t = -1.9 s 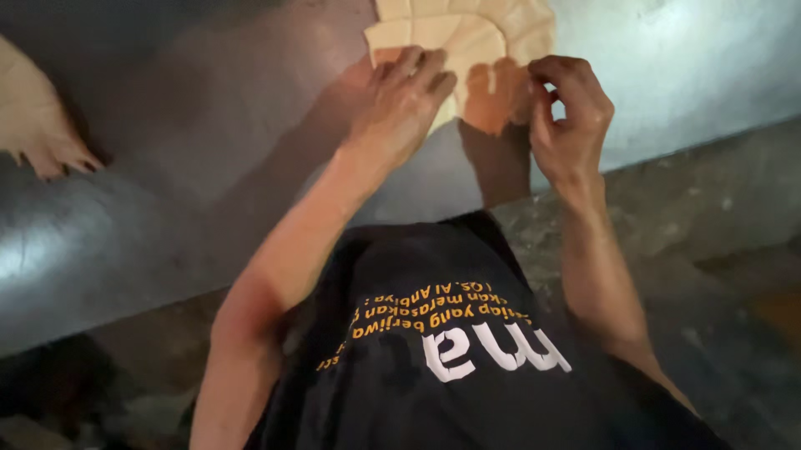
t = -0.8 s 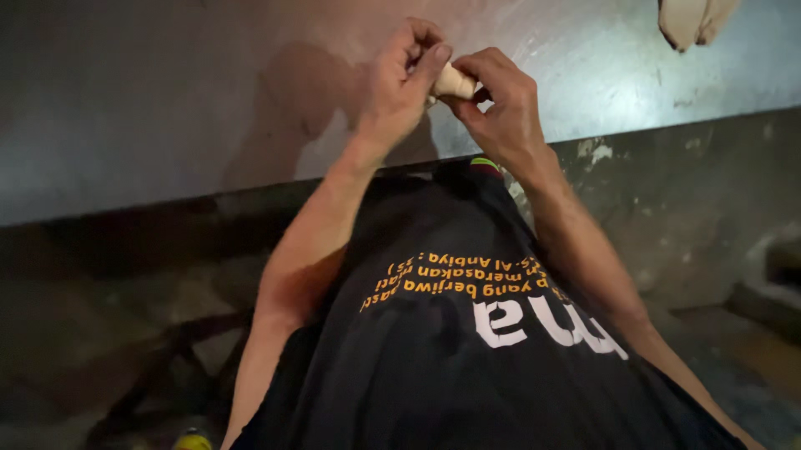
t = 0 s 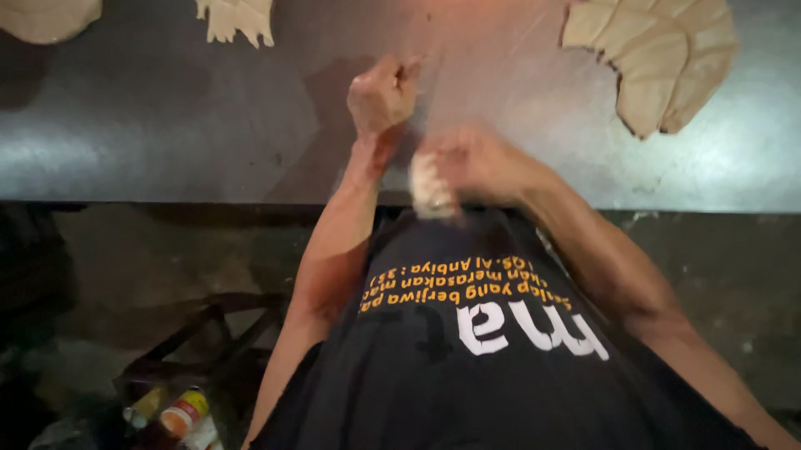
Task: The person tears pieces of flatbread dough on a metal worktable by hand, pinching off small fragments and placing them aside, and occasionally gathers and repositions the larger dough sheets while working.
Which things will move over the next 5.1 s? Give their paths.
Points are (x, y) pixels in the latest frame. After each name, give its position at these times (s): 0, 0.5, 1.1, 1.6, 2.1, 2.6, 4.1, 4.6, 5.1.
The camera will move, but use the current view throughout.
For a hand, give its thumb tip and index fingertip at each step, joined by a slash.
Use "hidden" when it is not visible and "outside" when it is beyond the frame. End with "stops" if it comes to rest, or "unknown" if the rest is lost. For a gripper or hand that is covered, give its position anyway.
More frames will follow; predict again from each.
small crumpled dough lump: (431, 185) (436, 78) stops
pale dough piece: (432, 107) (409, 85) hidden hidden hidden hidden hidden hidden hidden
left hand: (411, 55)/(395, 76) (392, 75)/(393, 76) (422, 59)/(427, 62) (409, 130)/(409, 101) (408, 150)/(411, 134) (393, 158)/(392, 142) outside (440, 112)/(451, 96) (389, 169)/(392, 158)
right hand: (418, 182)/(423, 179) (423, 123)/(423, 73) (431, 116)/(429, 100) (492, 129)/(494, 119) (480, 128)/(478, 122) (471, 138)/(470, 127) unknown

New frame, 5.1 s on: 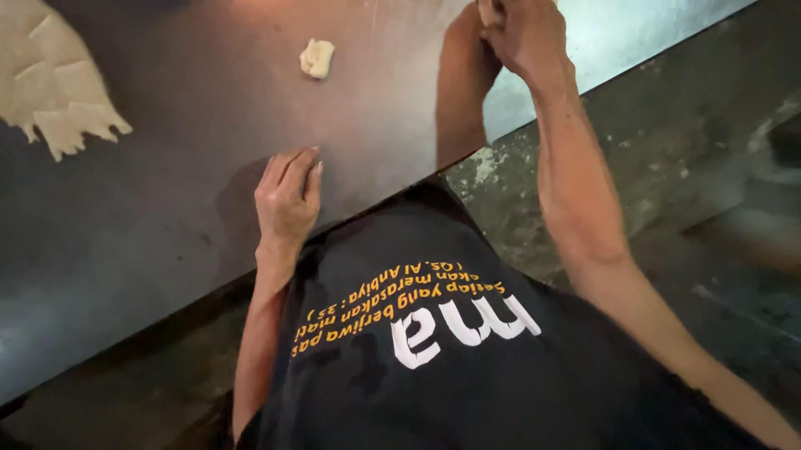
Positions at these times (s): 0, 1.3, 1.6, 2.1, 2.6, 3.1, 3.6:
pale dough piece: (491, 13) (355, 107) hidden hidden hidden hidden hidden
left hand: (317, 164)/(314, 151) (352, 106)/(351, 100) (327, 91)/(333, 96) (290, 145)/(268, 128) (291, 176)/(284, 158) (283, 166)/(278, 151) (247, 161)/(233, 145)
right hand: (481, 31)/(490, 10) (384, 112)/(383, 66) (361, 129)/(353, 109) (420, 159)/(431, 154) (398, 101)/(394, 101) (368, 77)/(366, 75) (320, 96)/(311, 85)

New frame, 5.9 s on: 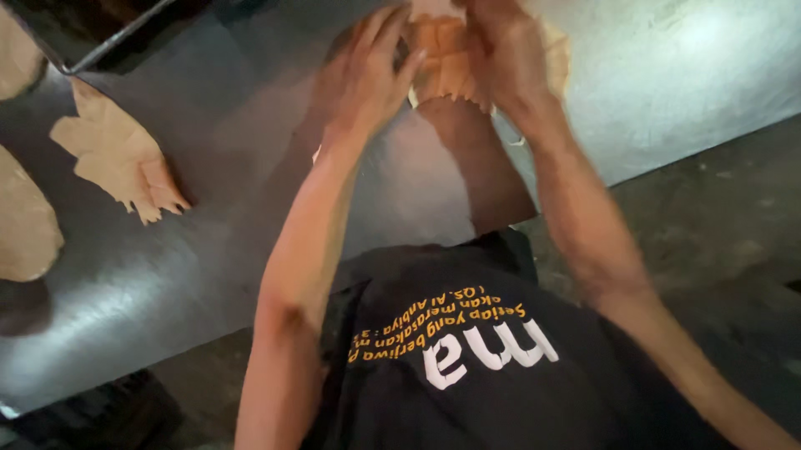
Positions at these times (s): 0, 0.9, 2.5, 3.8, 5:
left hand: (414, 61)/(403, 19) (312, 133)/(315, 127) (321, 187)/(311, 182) (306, 174)/(296, 168) (328, 171)/(293, 153)

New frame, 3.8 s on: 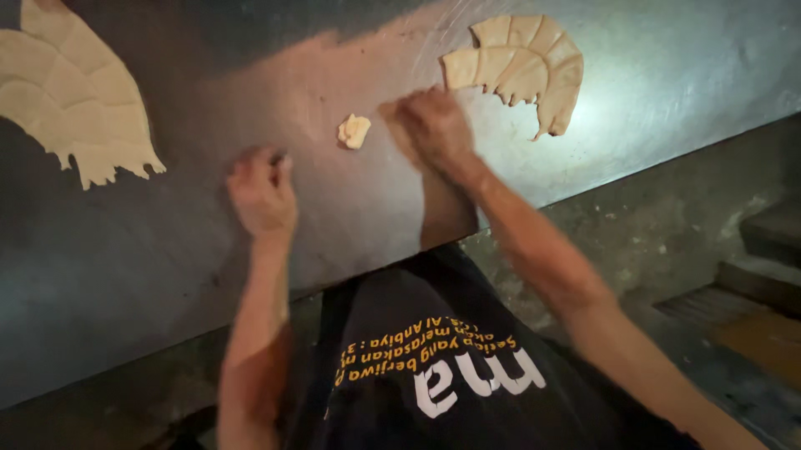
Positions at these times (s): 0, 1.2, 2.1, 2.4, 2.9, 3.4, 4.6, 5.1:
scored dough sheet: (526, 65) (526, 65) (526, 65) (463, 71) (471, 67) (498, 63) stops
pale dough piece: hidden hidden hidden hidden (512, 176) (463, 139) hidden hidden
left hand: (287, 174)/(277, 166) (322, 170)/(286, 144) (392, 156)/(391, 123) (508, 107)/(546, 86) (503, 103)/(543, 81) (437, 140)/(439, 126) (304, 182)/(295, 161) (306, 207)/(304, 190)

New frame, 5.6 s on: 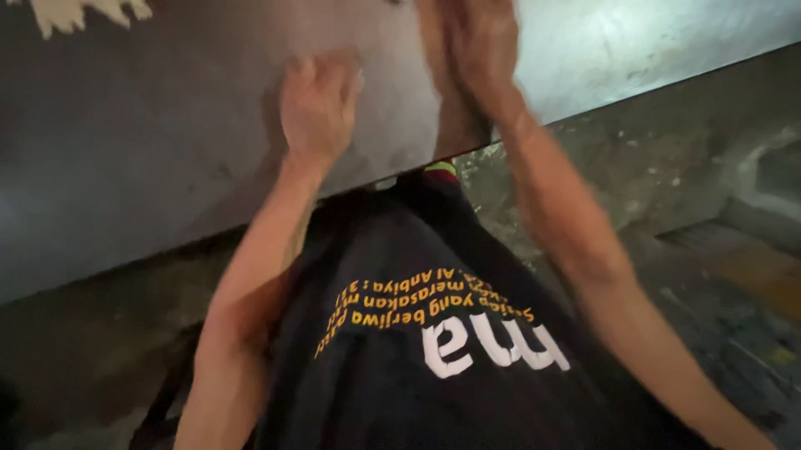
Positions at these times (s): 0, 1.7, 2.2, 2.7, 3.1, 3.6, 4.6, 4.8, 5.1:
pale dough piece: hidden hidden hidden outside outside (436, 19) hidden hidden hidden
left hand: (343, 78)/(334, 58) (382, 92)/(345, 37) (374, 96)/(331, 59) (476, 1)/outside (518, 12)/outside outside (368, 67)/(363, 36) (351, 99)/(348, 78) (333, 73)/(338, 35)

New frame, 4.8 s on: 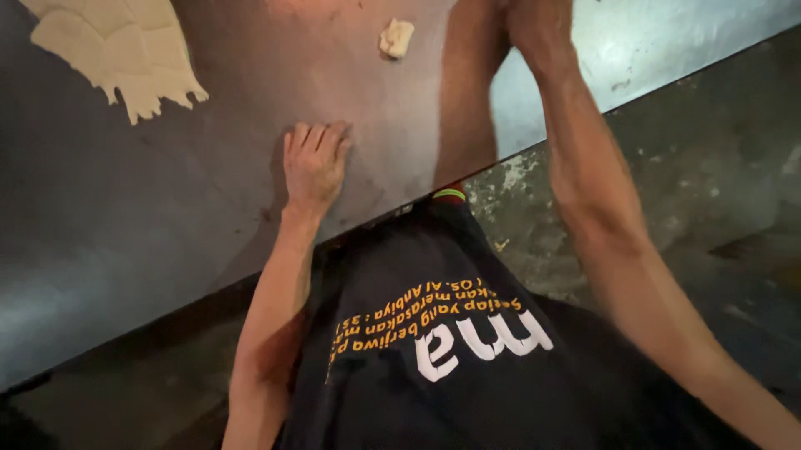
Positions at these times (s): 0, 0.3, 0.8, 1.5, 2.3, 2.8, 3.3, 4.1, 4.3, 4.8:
pale dough piece: hidden hidden hidden hidden hidden hidden hidden (622, 102) (619, 13) (434, 27)
left hand: (349, 148)/(345, 133) (332, 131)/(332, 103) (336, 134)/(335, 117) (352, 130)/(344, 115) (314, 31)/(300, 31) unknown

